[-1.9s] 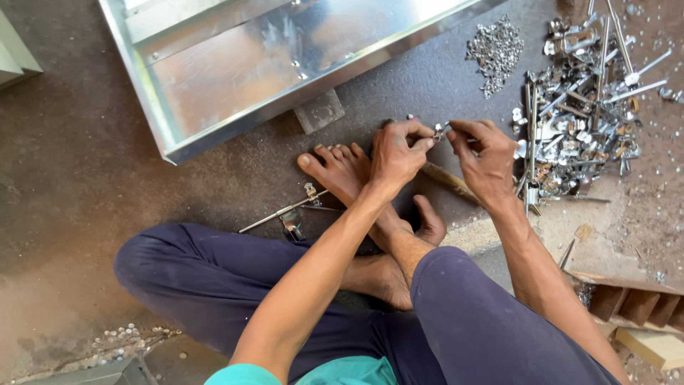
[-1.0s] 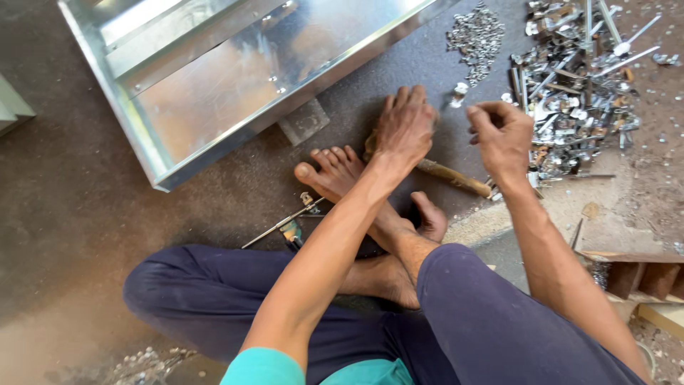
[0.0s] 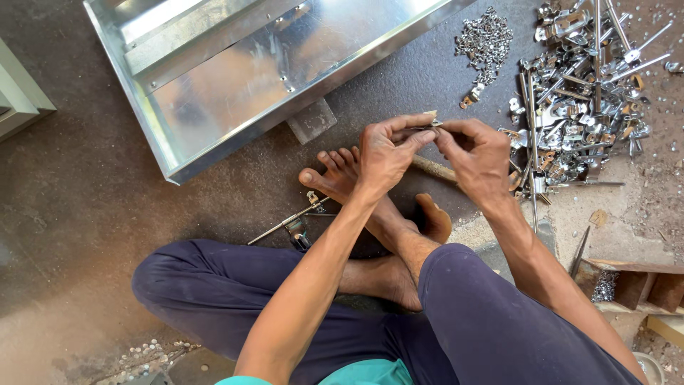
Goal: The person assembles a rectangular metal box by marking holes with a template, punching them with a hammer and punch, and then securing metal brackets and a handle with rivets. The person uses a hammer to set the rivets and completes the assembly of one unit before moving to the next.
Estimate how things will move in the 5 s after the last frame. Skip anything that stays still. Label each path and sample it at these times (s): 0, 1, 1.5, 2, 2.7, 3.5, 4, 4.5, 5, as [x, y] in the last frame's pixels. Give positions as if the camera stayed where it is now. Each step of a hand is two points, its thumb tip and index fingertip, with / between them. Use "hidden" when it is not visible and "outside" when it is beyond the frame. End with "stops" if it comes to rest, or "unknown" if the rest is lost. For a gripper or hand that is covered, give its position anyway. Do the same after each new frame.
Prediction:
rectangular sheet-metal tray panel: [254, 56] [259, 47] [165, 19] [143, 23] outside [273, 56] [275, 28] [283, 66] [293, 58]
wooden-handled hammer: [433, 168] [433, 168] [433, 168] [433, 168] [433, 168] [433, 168] [433, 168] [433, 168] [417, 161]
small metal hasp bracket: [430, 123] [362, 138] [136, 7] outside hidden hidden hidden hidden hidden
left hand: [427, 133]/[429, 115] [288, 133]/[272, 80] [100, 46]/[100, 29] [72, 41]/[64, 22] unknown
right hand: [439, 132]/[441, 128] [380, 134]/[370, 119] [161, 11]/outside outside [169, 16]/[166, 9] [301, 121]/[306, 122] [304, 92]/[316, 77] [367, 125]/[388, 102] [453, 201]/[459, 194]

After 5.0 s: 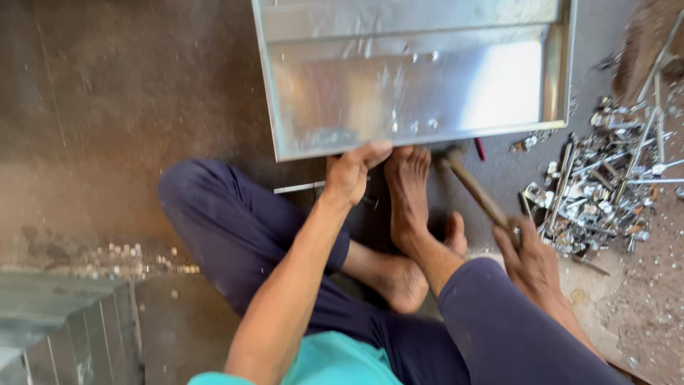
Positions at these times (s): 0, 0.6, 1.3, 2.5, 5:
rectangular sheet-metal tray panel: [415, 59] [420, 80] [420, 66] [447, 46] hidden
wooden-handled hammer: [479, 192] [429, 148] [471, 177] [575, 236] [575, 236]
left hand: [380, 149]/[373, 137] [377, 144]/[371, 134] [371, 138]/[367, 129] [364, 101]/[385, 108] unknown
right hand: [497, 240]/[502, 236] [455, 212]/[454, 202] [478, 226]/[487, 230] [442, 114]/[445, 98] outside

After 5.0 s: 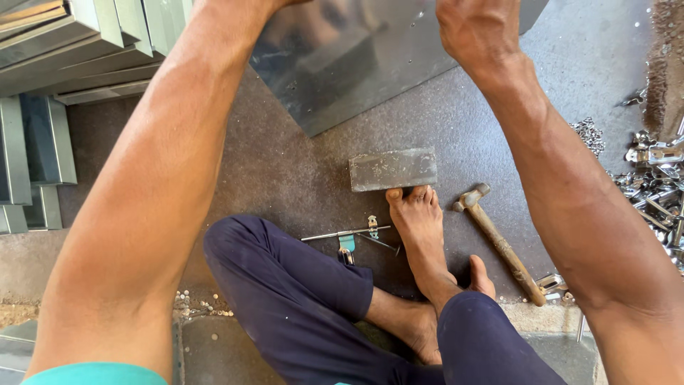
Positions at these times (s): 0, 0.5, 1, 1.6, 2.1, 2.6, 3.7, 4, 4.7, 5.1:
rectangular sheet-metal tray panel: hidden hidden hidden [466, 87] [461, 133] [440, 90] [442, 97] [446, 98] [439, 112] [439, 100]
wooden-handled hammer: [497, 241] [497, 241] [497, 241] [497, 241] hidden hidden [479, 224] [492, 212] [454, 184] [630, 254]
small metal loop bracket: hidden [410, 3] [428, 20] hidden hidden hidden hidden hidden hidden hidden
right hand: [465, 0]/[459, 14] outside [441, 11]/outside [504, 120]/[530, 114] [506, 195]/[491, 189] [434, 142]/[438, 145] [399, 185]/[413, 174] [414, 194]/[423, 185] [475, 221]/[480, 218] [401, 183]/[400, 178]

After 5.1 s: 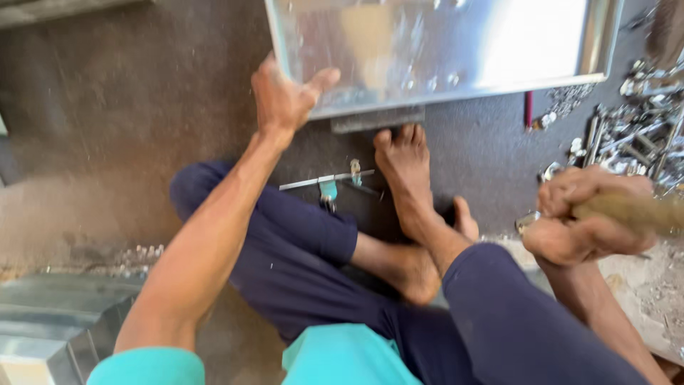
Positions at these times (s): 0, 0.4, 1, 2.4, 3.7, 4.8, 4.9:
rectangular sheet-metal tray panel: [440, 43] [453, 23] [425, 52] [461, 56] stops
wooden-handled hammer: [631, 211] [498, 179] [516, 210] stops
sliding bolt latch with rod: [327, 183] [327, 183] [327, 183] [301, 129] [376, 135] [431, 47] [435, 45]
left hand: [343, 81]/[309, 65] [345, 81]/[301, 67] outside/[332, 29] [308, 126]/[307, 116] [381, 137]/[382, 124] [466, 55]/[468, 51] [455, 51]/[458, 45]
right hand: [393, 142]/[393, 135] [506, 224]/[508, 230] [434, 205]/[431, 193] [591, 88]/[599, 87] [553, 81]/[540, 84] [567, 33]/[562, 28] [557, 34]/[553, 29]

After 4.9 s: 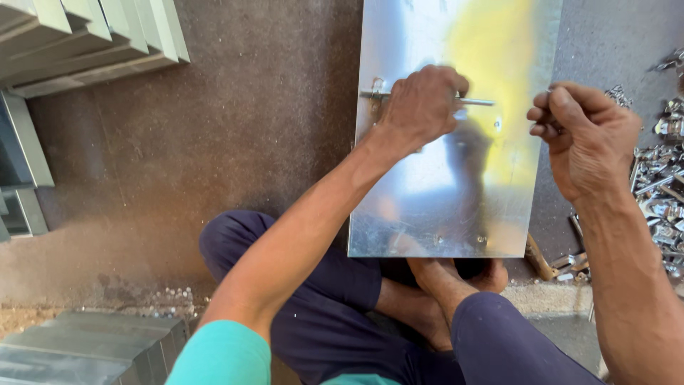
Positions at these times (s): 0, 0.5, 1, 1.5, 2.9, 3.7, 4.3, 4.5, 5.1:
rectangular sheet-metal tray panel: [451, 126] [451, 126] [451, 126] [451, 126] [501, 122] [393, 112] [387, 104] [352, 80] [347, 86]
grey metal anvil block: hidden hidden hidden hidden [353, 178] hidden hidden [373, 186] [428, 142]
sliding bolt latch with rod: [427, 103] [427, 95] [429, 96] [431, 103] [567, 96] [430, 191] [418, 180] [392, 141] [378, 161]
left hand: [449, 106]/[452, 100] [437, 96]/[433, 87] [439, 99]/[439, 85] [435, 99]/[441, 89] [496, 196]/[500, 72] [354, 250]/[368, 243] [337, 147]/[353, 134] [314, 116]/[328, 96] [319, 118]/[336, 104]
right hand: [552, 94]/[547, 88] [450, 74]/[449, 71] [458, 71]/[456, 63] [455, 111]/[451, 104] [516, 121]/[514, 95] [439, 141]/[394, 134] [412, 152]/[387, 147] [375, 184]/[392, 138] [422, 136]/[433, 125]

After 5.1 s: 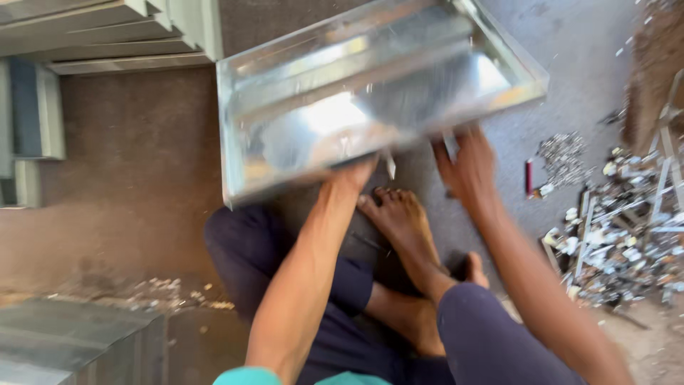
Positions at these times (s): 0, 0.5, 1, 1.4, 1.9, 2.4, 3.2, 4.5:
rectangular sheet-metal tray panel: [369, 96] [380, 110] [391, 116] [391, 117] [390, 115] [432, 113] [430, 113] [442, 94]
wooden-handled hammer: [502, 249] [505, 256] [442, 141] [481, 139] [514, 126] [544, 114] [528, 128] [499, 185]
sliding bolt latch with rod: [390, 166] [409, 206] [408, 199] [408, 204] [428, 209] [448, 214] [441, 198] [441, 198]
left hand: [340, 122]/[358, 111] [366, 151]/[380, 144] [366, 145]/[377, 139] [370, 145]/[379, 138] [372, 145]/[378, 139] [402, 159]/[409, 154] [403, 188]/[442, 141] [402, 164]/[450, 134]
right hand: [435, 146]/[444, 137] [523, 287]/[528, 278] [467, 201]/[467, 205] [484, 203]/[482, 212] [475, 223]/[475, 220] [507, 190]/[535, 185] [508, 183]/[522, 185] [487, 245]/[504, 235]

